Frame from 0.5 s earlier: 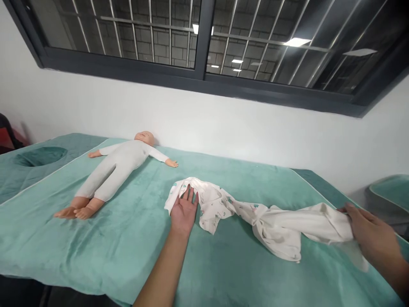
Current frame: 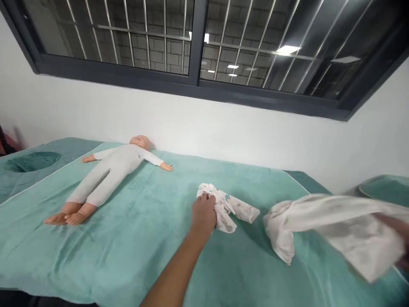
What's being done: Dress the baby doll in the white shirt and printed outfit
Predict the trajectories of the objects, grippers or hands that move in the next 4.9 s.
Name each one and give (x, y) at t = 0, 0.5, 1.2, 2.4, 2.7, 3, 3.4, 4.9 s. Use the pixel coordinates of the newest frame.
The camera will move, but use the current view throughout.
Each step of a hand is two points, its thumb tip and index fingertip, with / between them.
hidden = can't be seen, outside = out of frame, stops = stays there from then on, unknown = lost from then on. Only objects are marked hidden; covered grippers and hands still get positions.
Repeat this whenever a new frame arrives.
white baby shirt: (303, 211) (328, 175) (221, 216) (195, 181) (193, 182) (201, 206) (203, 211) (201, 198)
printed baby pants: (225, 207) (305, 221) stops
left hand: (216, 206)/(219, 206) (255, 210)/(252, 199) (205, 208)/(204, 203) (159, 158)/(170, 150) (145, 157)/(160, 152) (162, 161)/(172, 155) (166, 158)/(175, 148) (176, 176)/(174, 170)

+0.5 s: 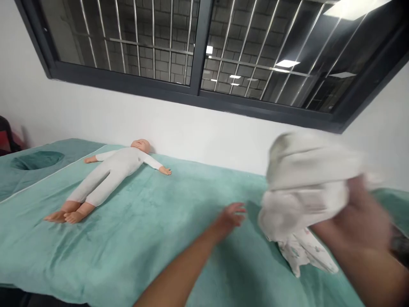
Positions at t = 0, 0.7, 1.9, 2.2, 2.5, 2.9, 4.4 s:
white baby shirt: (307, 183) (214, 219) (188, 183) (187, 185) (191, 206) (192, 210) (196, 202)
left hand: (247, 216)/(245, 204) (199, 211)/(199, 207) (157, 161)/(168, 154) (144, 160)/(159, 156) (159, 164)/(169, 159) (163, 161)/(172, 153) (174, 179)/(172, 174)

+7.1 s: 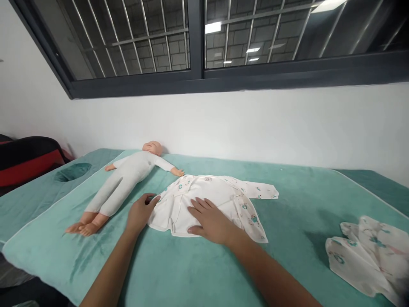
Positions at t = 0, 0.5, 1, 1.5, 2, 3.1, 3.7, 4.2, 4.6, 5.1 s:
white baby shirt: (208, 205) (207, 204) (205, 205) (203, 210) (205, 214) stops
left hand: (156, 197)/(154, 198) (147, 184)/(147, 180) (154, 214)/(161, 208) (164, 235)/(173, 232) (160, 238)/(168, 241) (254, 245)/(263, 238) (252, 242)/(261, 240) (249, 240)/(259, 238) (251, 243)/(263, 238) (268, 262)/(274, 258)
right hand: (189, 231)/(187, 209) (180, 234)/(183, 235) (196, 230)/(190, 226) (260, 234)/(251, 234) (281, 225)/(273, 220) unknown

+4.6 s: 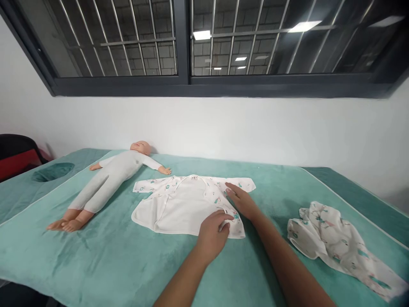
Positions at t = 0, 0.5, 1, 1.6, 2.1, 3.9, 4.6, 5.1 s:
baby doll: (118, 171) (118, 171) (118, 171) (118, 171) (118, 171) (133, 171) (207, 199) (208, 202)
white baby shirt: (190, 205) (190, 205) (192, 205) (194, 208) (191, 207) (176, 210) stops
left hand: (227, 226)/(237, 221) (239, 240)/(244, 237) (237, 244)/(253, 237) (169, 196)/(175, 185) (163, 173)/(165, 175) (109, 165)/(121, 169) (193, 200)/(201, 202) (180, 196)/(187, 192)
right hand: (227, 191)/(225, 185) (217, 192)/(217, 196) (225, 188)/(221, 186) (210, 202)/(209, 191) (210, 201)/(208, 192) (138, 147)/(137, 152) (206, 165)/(210, 163) (174, 178)/(175, 174)

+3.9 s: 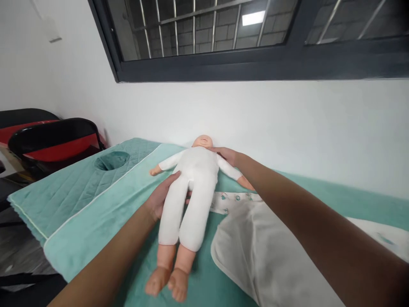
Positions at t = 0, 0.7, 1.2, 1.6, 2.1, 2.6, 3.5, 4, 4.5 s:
baby doll: (195, 177) (394, 297) (381, 291) (388, 298) (386, 297) (369, 292) (382, 289) (376, 289) (370, 290)
white baby shirt: (268, 247) (268, 247) (268, 247) (271, 264) (266, 256) (267, 261) (271, 262) (269, 259) outside
left hand: (181, 172)/(191, 178) outside/(367, 291) (286, 244)/(290, 236) (263, 225)/(264, 214) (241, 210)/(243, 203) (241, 209)/(243, 203) (258, 209)/(252, 205) (264, 205)/(260, 203) (294, 199)/(292, 195)
right hand: (208, 149)/(203, 154) (351, 205)/(331, 194) (283, 215)/(276, 203) (275, 211)/(262, 198) (277, 217)/(266, 208) (273, 217)/(270, 216) (388, 235)/outside unknown

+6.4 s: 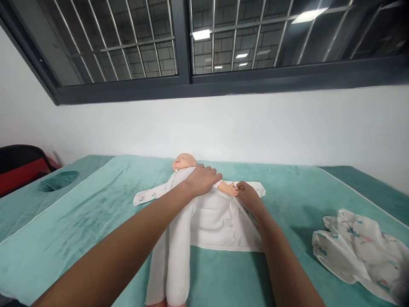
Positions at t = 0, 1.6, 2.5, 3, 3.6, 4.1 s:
baby doll: (180, 205) (184, 225) stops
white baby shirt: (217, 220) (194, 199) (180, 214) (70, 292) stops
printed baby pants: (361, 252) (361, 252) (361, 252) (386, 264) (200, 215) (196, 216)
left hand: (211, 182)/(215, 182) (191, 172)/(194, 173) (186, 180)/(189, 175) (187, 218)/(197, 208) (190, 209)/(204, 204) (179, 204)/(188, 206)
right hand: (232, 187)/(235, 192) (199, 210)/(193, 196) (232, 214)/(229, 214) (322, 244)/(323, 245) (207, 268)/(209, 217) (194, 256)/(189, 248)

